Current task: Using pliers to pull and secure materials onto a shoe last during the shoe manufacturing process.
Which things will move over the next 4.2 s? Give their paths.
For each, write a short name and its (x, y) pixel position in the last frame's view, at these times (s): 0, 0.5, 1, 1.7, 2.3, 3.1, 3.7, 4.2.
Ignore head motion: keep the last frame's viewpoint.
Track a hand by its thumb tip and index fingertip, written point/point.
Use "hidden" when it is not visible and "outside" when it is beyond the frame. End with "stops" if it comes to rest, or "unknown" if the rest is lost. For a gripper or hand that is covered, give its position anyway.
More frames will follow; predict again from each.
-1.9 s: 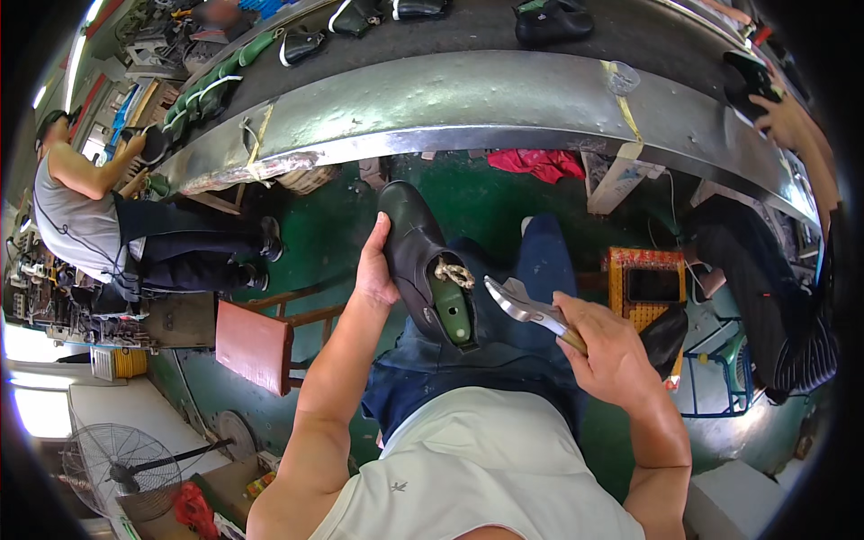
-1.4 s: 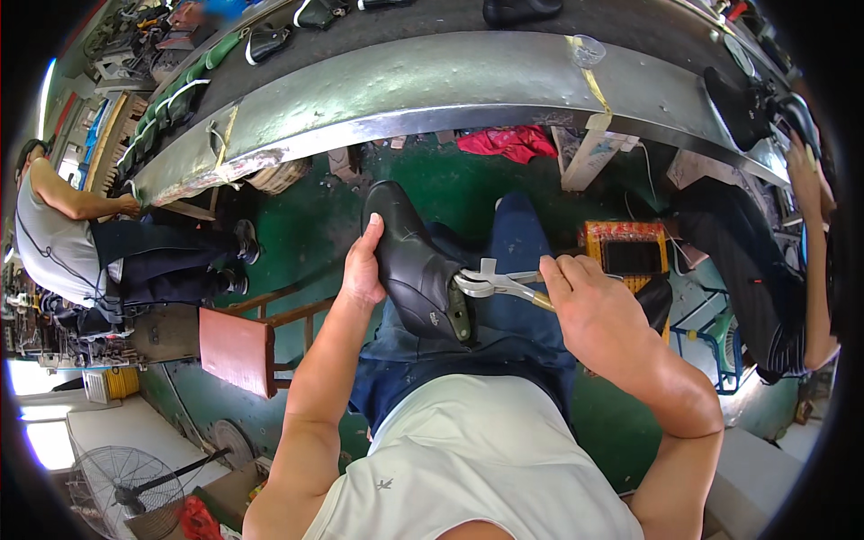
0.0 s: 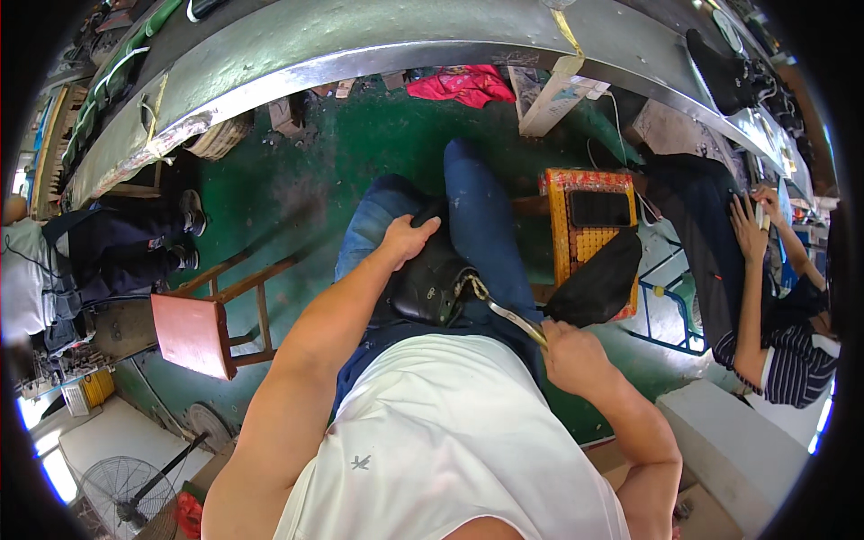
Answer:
metal lasting pliers: (508, 315) (505, 284) (519, 286) (498, 290) (492, 279) (543, 370) (581, 231) (550, 236)
black boot on green last with rope: (432, 274) (436, 275) (435, 278) (429, 251) (428, 246) (433, 269) (426, 248) (453, 239)
left hand: (436, 218)/(407, 217) (437, 220)/(410, 221) (452, 230)/(445, 211) (456, 284)/(448, 280) (461, 288)/(455, 285) (442, 212)/(424, 216) (409, 180)/(398, 192) (470, 220)/(445, 188)
right hand: (548, 348)/(549, 331) (553, 308)/(544, 278) (541, 321)/(542, 322) (517, 326)/(523, 329) (515, 312)/(524, 311) (562, 365)/(560, 350) (577, 277)/(560, 260) (549, 278)/(532, 262)

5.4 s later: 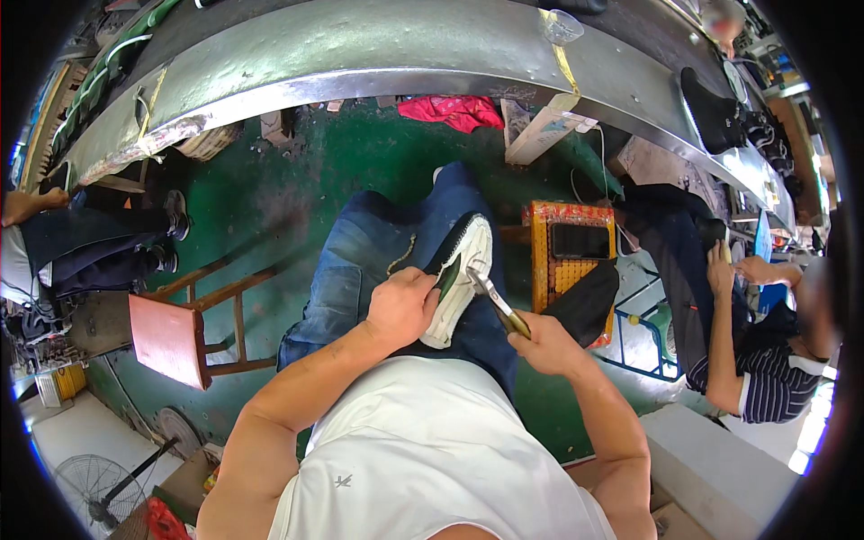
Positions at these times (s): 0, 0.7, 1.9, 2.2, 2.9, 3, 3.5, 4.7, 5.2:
metal lasting pliers: (495, 298) (491, 297) (457, 294) (488, 282) (459, 272) (463, 271) (468, 229) (452, 304) (449, 308)
black boot on green last with rope: (456, 277) (461, 282) (433, 268) (441, 269) stops
left hand: (435, 292)/(434, 281) (449, 297)/(438, 301) (434, 265)/(411, 241) (446, 268)/(418, 236) (433, 269)/(425, 228) (435, 268)/(432, 229) (443, 267)/(427, 229) (448, 267)/(422, 238) (448, 267)/(418, 237)
right hand: (508, 340)/(508, 331) (510, 330)/(520, 328) (453, 318)/(463, 322) (492, 312)/(484, 314) (460, 299)/(458, 301) (468, 299)/(463, 302) (475, 235)/(477, 262) (475, 327)/(492, 311) (468, 327)/(481, 309)

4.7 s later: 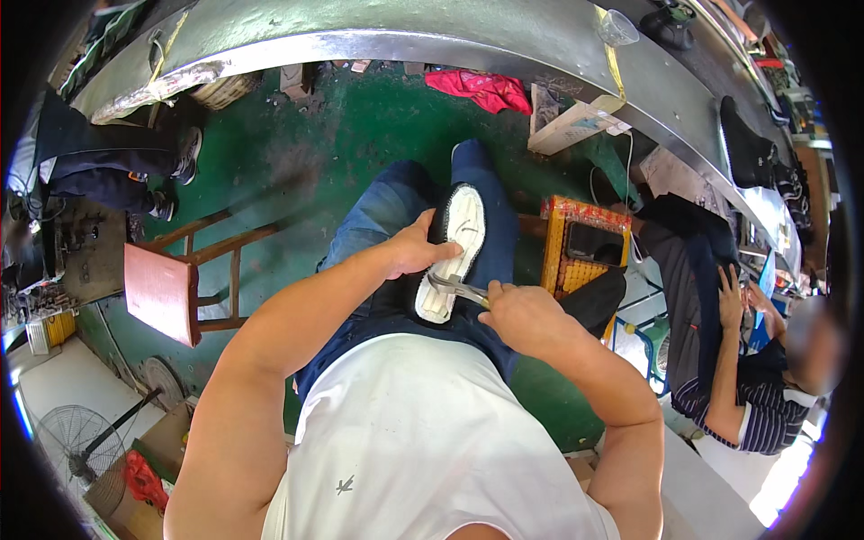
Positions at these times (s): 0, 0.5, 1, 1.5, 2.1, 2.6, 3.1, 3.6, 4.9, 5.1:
metal lasting pliers: (462, 289) (459, 294) (452, 302) (467, 328) (492, 277) (505, 258) (506, 284) (604, 179) (657, 88) (660, 88)
black boot on green last with rope: (450, 254) (447, 249) (435, 247) (464, 257) (458, 262) (455, 257) (411, 69) outside outside outside
left hand: (462, 250)/(438, 215) (462, 250)/(434, 213) (449, 246)/(426, 210) (456, 282)/(428, 227) (445, 297)/(419, 233) (454, 263)/(424, 215) (385, 50)/(447, 58) (382, 3)/(451, 8) outside outside
right hand: (483, 317)/(502, 302) (475, 316)/(491, 299) (465, 324)/(476, 315) (478, 348)/(491, 346) (495, 309)/(493, 320) (502, 270)/(494, 285) (504, 291)/(499, 304) (595, 209)/(599, 209) (659, 103)/(672, 104) (662, 104)/(675, 103)

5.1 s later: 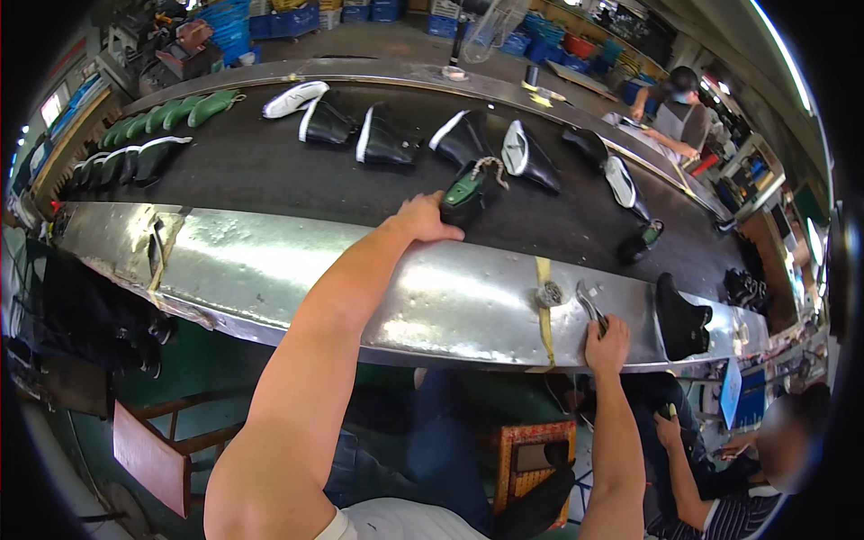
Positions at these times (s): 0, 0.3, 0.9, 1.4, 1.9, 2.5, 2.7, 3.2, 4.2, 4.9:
metal lasting pliers: (593, 308) (592, 306) (590, 309) (593, 310) (594, 313) (585, 304) (594, 306) (588, 302) (463, 147) (481, 154)
black boot on green last with rope: (467, 193) (546, 211) stops
black boot with white insole: (386, 140) (386, 140) (394, 140) (406, 145) (406, 145) (406, 145) (406, 145) (406, 145) (415, 155) (225, 255)
black boot with white insole: (327, 123) (327, 123) (327, 123) (327, 123) (342, 127) (258, 184) (245, 189) (238, 205) (370, 112) (370, 112)
black boot with loose white edging: (459, 139) (459, 139) (459, 139) (459, 139) (459, 139) (459, 139) (459, 139) (459, 139) (459, 139) (472, 122)
left hand: (455, 229)/(445, 193) (375, 175)/(375, 169) (381, 147)/(376, 155) (360, 151)/(350, 154) (326, 131)/(317, 139) (249, 199)/(251, 195) (237, 229)/(234, 219) (233, 232)/(231, 231) (397, 141)/(401, 146) (192, 286)/(175, 270)
right hand: (594, 325)/(606, 317) (595, 325)/(607, 316) (597, 330)/(609, 321) (600, 331)/(613, 323) (598, 332)/(608, 322) (594, 325)/(606, 317) (597, 322)/(610, 315) (595, 319)/(607, 313) (474, 133)/(460, 140) (473, 147)/(469, 152)

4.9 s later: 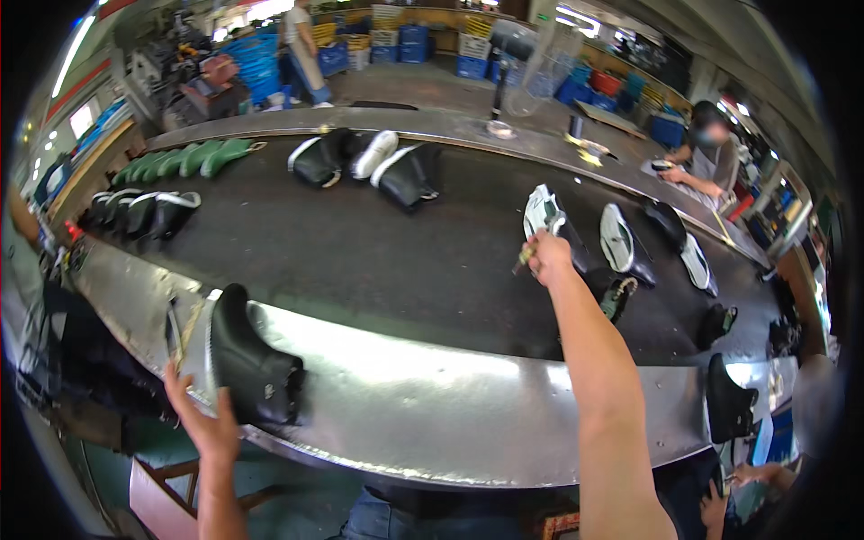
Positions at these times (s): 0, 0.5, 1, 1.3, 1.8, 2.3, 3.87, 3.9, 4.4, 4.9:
metal lasting pliers: (540, 239) outside outside outside outside outside outside outside outside outside
black boot with loose white edging: (548, 220) outside outside outside outside outside outside outside outside outside
left hand: (214, 396)/(192, 380) outside/(283, 539) outside outside outside outside outside outside outside outside
right hand: (531, 230)/(527, 236) outside outside outside outside outside outside outside outside outside

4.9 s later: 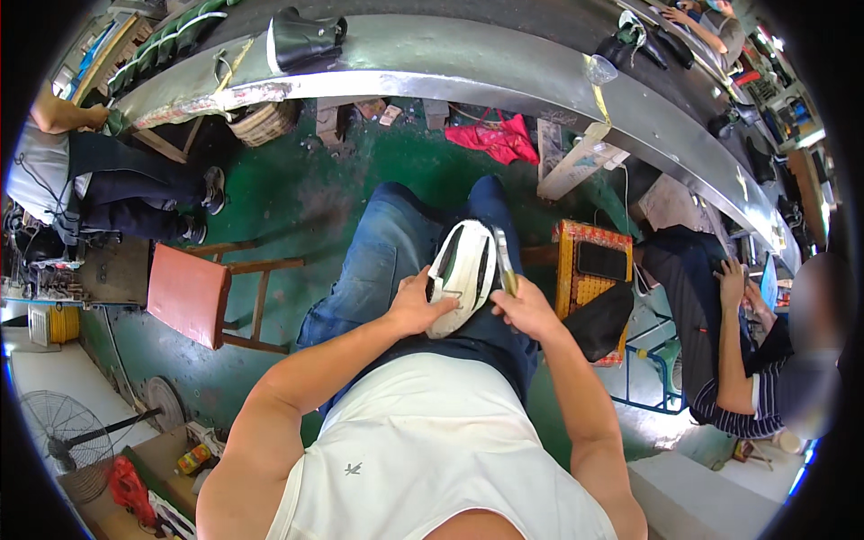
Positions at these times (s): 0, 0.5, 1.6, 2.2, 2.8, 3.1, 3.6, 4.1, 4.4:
metal lasting pliers: (506, 267) (480, 294) (490, 273) (499, 247) (478, 279) (489, 282) (522, 302) (509, 298) (505, 290)
black boot with loose white edging: (460, 277) (471, 276) (470, 268) (466, 269) (467, 272) (464, 270) (458, 260) (484, 279) (483, 280)
left hand: (455, 309)/(427, 267) (461, 316)/(433, 268) (446, 266)/(440, 251) (459, 278)/(461, 248) (452, 298)/(429, 266) (454, 315)/(434, 262) (482, 216)/(477, 177) (461, 260)/(465, 256) (458, 270)/(458, 259)
right hand: (496, 299)/(498, 293) (512, 317)/(505, 283) (510, 298)/(511, 265) (502, 274)/(511, 281) (488, 292)/(501, 304) (499, 306)/(503, 317) (512, 330)/(512, 324) (523, 331)/(523, 301) (533, 323)/(530, 296)

